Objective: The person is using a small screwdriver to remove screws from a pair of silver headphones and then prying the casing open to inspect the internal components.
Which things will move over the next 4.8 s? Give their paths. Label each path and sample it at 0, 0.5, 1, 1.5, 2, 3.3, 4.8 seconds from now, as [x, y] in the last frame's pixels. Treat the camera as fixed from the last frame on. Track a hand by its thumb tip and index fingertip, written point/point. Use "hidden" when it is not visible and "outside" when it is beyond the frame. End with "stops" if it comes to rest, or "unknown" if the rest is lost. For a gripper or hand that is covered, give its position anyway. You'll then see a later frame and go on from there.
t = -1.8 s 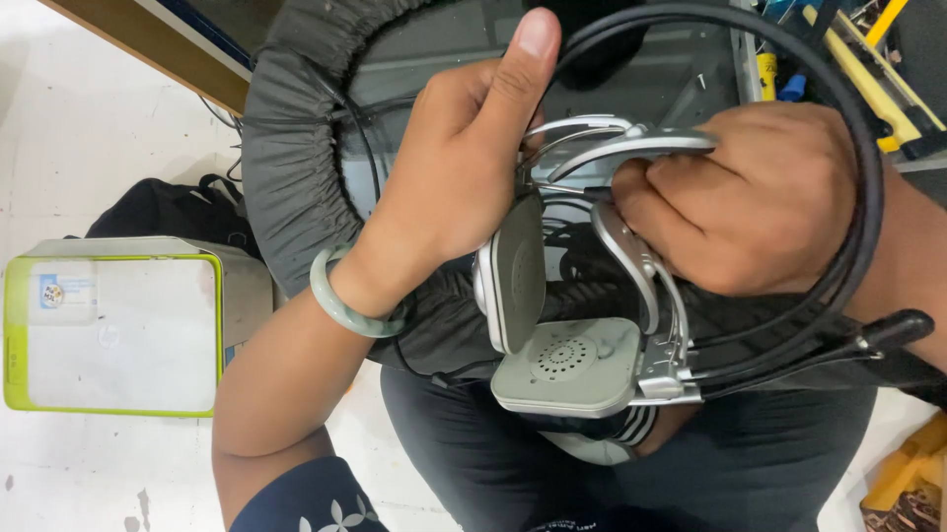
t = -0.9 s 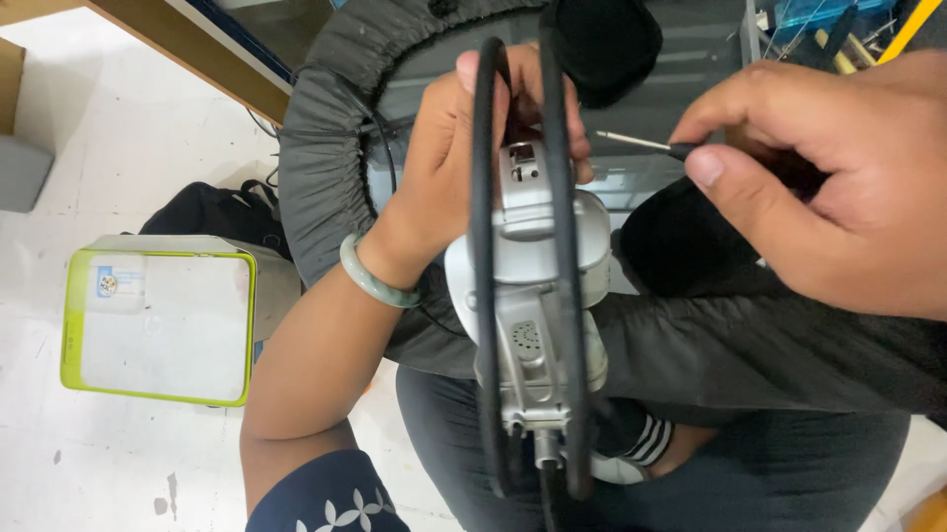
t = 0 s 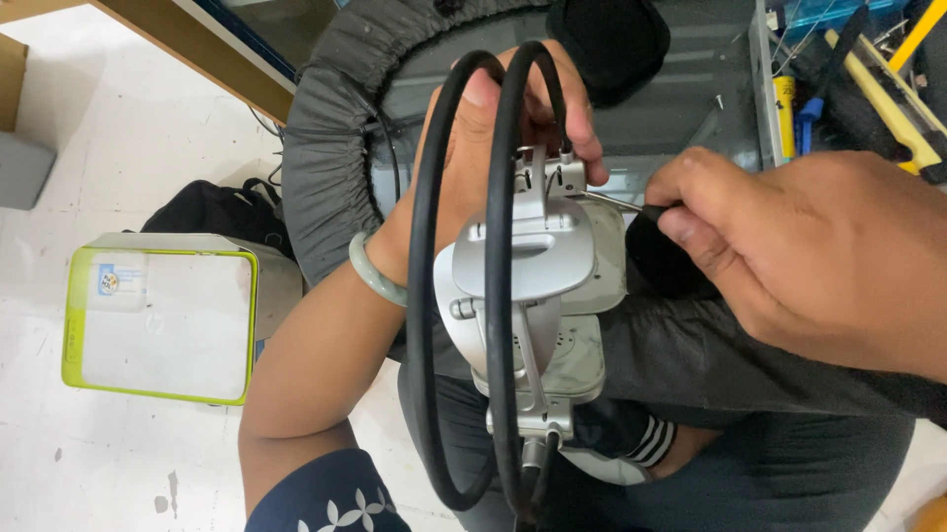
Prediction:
silver headphones: [518, 281] [467, 198] [485, 204] [471, 225] [470, 213] [557, 226] [599, 261]
small black screwdriver with pink cap: [651, 211] outside [697, 78] [646, 167] hidden hidden hidden
left hand: [485, 73]/[584, 144] [408, 11]/[524, 63] [395, 15]/[505, 72] [348, 48]/[476, 88] [331, 56]/[457, 72] [540, 146]/[605, 23] [539, 199]/[463, 166]
right hand: [681, 224]/[673, 194] [878, 2]/[852, 49] [699, 100]/[655, 61] [588, 204]/[616, 180] [633, 137]/[635, 118] [639, 134]/[653, 79] [857, 97]/[712, 36]

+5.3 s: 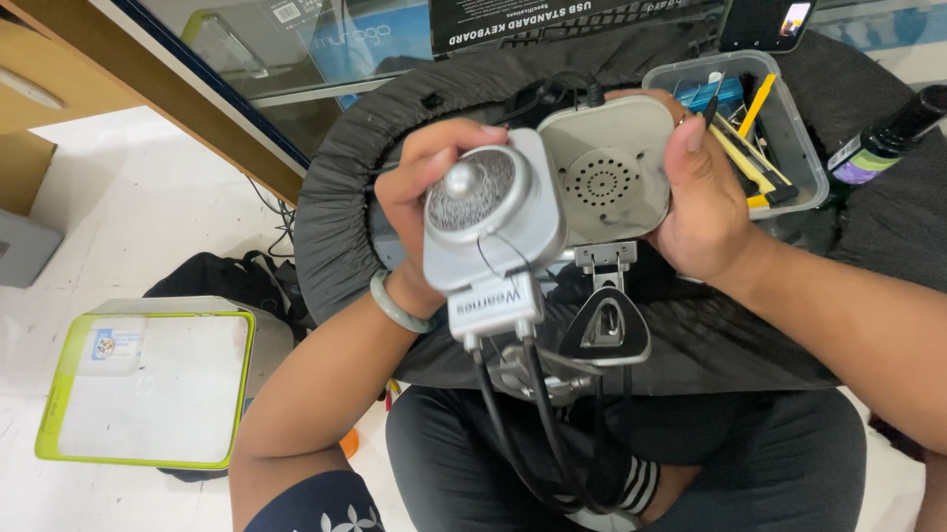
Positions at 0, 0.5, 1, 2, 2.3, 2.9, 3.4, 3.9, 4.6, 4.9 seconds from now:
silver headphones: [545, 251] [473, 163] [468, 149] [505, 131] [571, 89] [658, 137] [669, 197] [642, 208] [596, 189] [590, 194]
small black screwdriver with pink cap: hidden hidden [618, 144] [582, 286] [575, 266] hidden hidden hidden hidden hidden
left hand: [537, 229]/[442, 158] [440, 122]/[456, 122] [484, 127]/[531, 127] [516, 155]/[521, 96] [515, 204]/[499, 112] [539, 220]/[521, 134] [545, 238]/[544, 161] [531, 267]/[535, 187] [509, 181]/[509, 171] [492, 151]/[507, 159]
right hand: [693, 122]/[603, 110] [576, 150]/[582, 216] [597, 146]/[583, 137] [540, 237]/[539, 218] [581, 173]/[559, 177] [548, 224]/[580, 153] [548, 240]/[540, 149] [539, 257]/[521, 199] [552, 259]/[540, 199] [560, 247]/[562, 255]

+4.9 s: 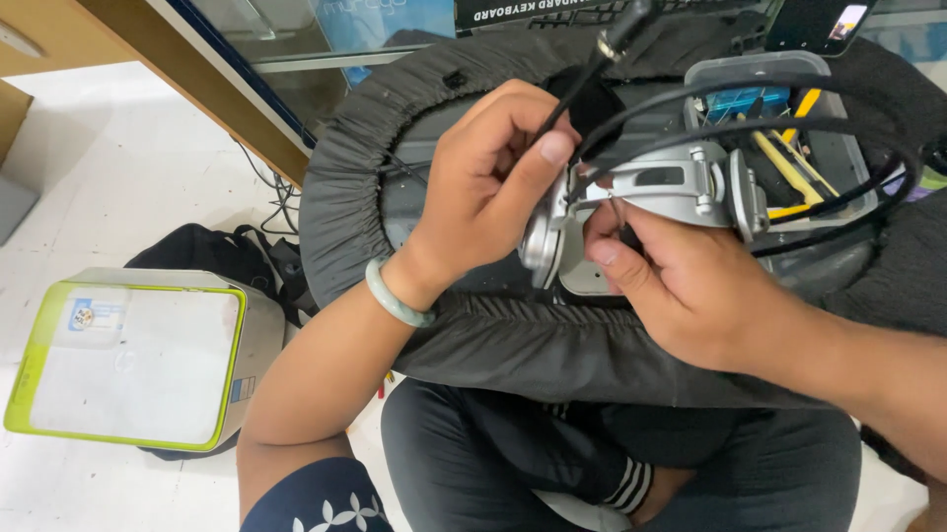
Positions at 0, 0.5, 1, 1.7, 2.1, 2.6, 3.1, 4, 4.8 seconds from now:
silver headphones: [651, 192] [613, 192] [640, 194] [621, 200] [611, 204] [611, 201] [605, 200] [635, 164] [584, 164]
small black screwdriver with pink cap: hidden [830, 230] [880, 143] [754, 236] [676, 254] [636, 246] [695, 259] [591, 316] [928, 92]
left hand: [558, 137]/[568, 147] [547, 104]/[546, 131] [558, 165]/[563, 130] [567, 197]/[557, 144] [564, 203]/[553, 152] [563, 201]/[552, 152] [577, 213]/[568, 155] [576, 213]/[563, 135] [510, 123]/[518, 46]
right hand: [605, 246]/[603, 254] [769, 246]/[800, 196] [845, 128]/[860, 73] [688, 213]/[700, 193] [649, 226]/[655, 241] [641, 261]/[634, 266] [637, 243]/[636, 228] [606, 247]/[594, 265] outside/[929, 76]

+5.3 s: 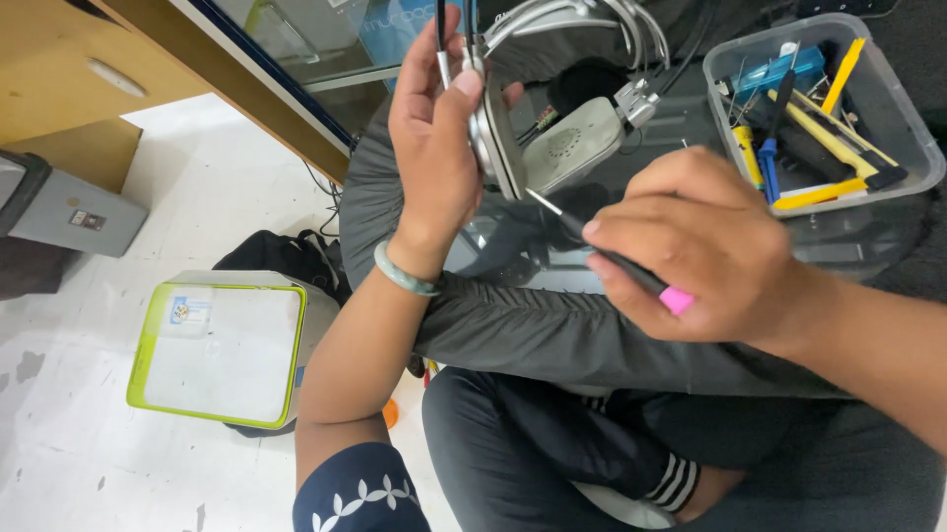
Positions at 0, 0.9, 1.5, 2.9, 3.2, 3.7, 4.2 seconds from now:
silver headphones: [555, 89] [544, 134] [523, 218] [561, 208] [566, 209] [570, 188] [562, 187]
small black screwdriver with pink cap: [618, 259] [635, 289] [645, 309] hidden hidden [585, 209] [565, 201]
left hand: [468, 80]/[443, 20] [431, 79]/[456, 12] [444, 121]/[476, 18] [453, 119]/[475, 29] [454, 118]/[476, 31] [458, 115]/[463, 36] [469, 107]/[460, 32]
right hand: [599, 249]/[594, 224] [870, 98]/[836, 39] [598, 273]/[599, 268] [624, 263]/[633, 279] [624, 276]/[629, 279] [663, 284]/[657, 263] [620, 242]/[648, 260]

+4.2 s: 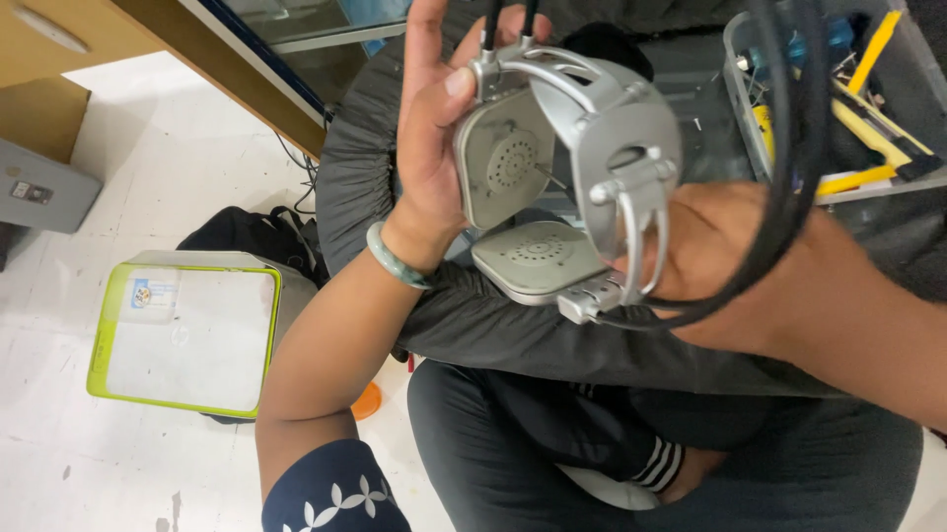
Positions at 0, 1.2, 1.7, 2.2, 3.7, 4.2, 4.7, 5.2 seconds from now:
silver headphones: [570, 177] [553, 164] [518, 160] [567, 187] [558, 177] [563, 163] stops
small black screwdriver with pink cap: [570, 192] hidden hidden hidden [664, 225] [674, 214] stops
left hand: [467, 82]/outside [472, 83]/outside [443, 77]/outside [488, 107]/[494, 0] [494, 119]/[491, 2] [494, 110]/[499, 9] [491, 112]/[498, 17] [491, 115]/[498, 18]
right hand: [630, 239]/[660, 259] [637, 203]/[661, 234] [668, 185]/[636, 192] [624, 223]/[627, 220] [650, 210]/[664, 193] [657, 214]/[659, 154] [655, 217]/[657, 191] [640, 216]/[657, 158]

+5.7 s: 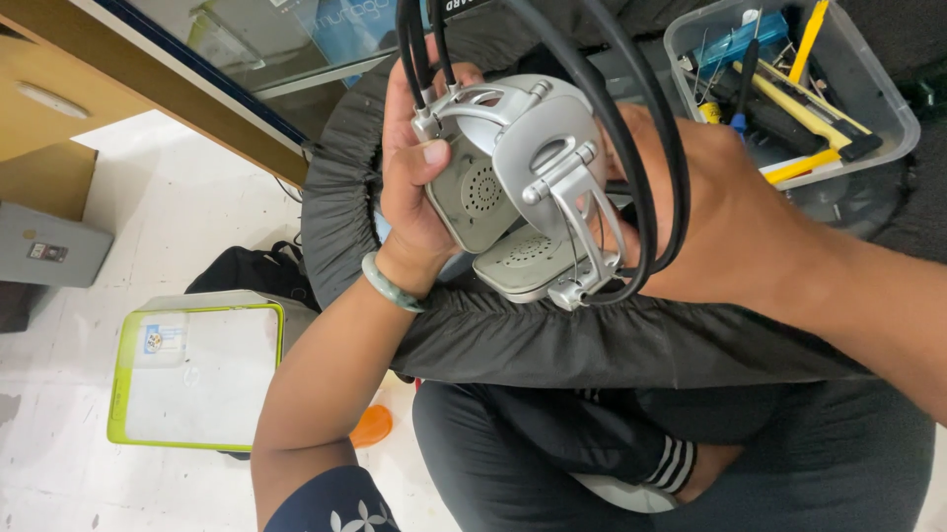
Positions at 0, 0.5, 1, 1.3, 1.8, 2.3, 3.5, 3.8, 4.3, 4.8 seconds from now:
silver headphones: [530, 180] [534, 179] [539, 183] [529, 180] [519, 188] [551, 190] [543, 152] [538, 156] [540, 151] [527, 145]
small black screwdriver with pink cap: [621, 211] [626, 198] [631, 182] [618, 188] [615, 184] [652, 164] [623, 170] [619, 151] [606, 146] [589, 151]
left hand: [443, 147]/[437, 50] [445, 150]/[422, 49] [446, 150]/[433, 46] [440, 144]/[427, 46] [445, 160]/[449, 78] [450, 164]/[458, 92] [441, 152]/[442, 92] [436, 151]/[437, 90] [438, 149]/[440, 88] [431, 146]/[427, 82]
right hand: [592, 204]/[585, 158] [599, 204]/[581, 150] [608, 192]/[580, 131] [610, 187]/[590, 133] [573, 187]/[622, 171] [616, 208]/[624, 104] [662, 190]/[685, 114] [663, 140]/[667, 88] [631, 139]/[652, 81] [631, 127]/[644, 93]

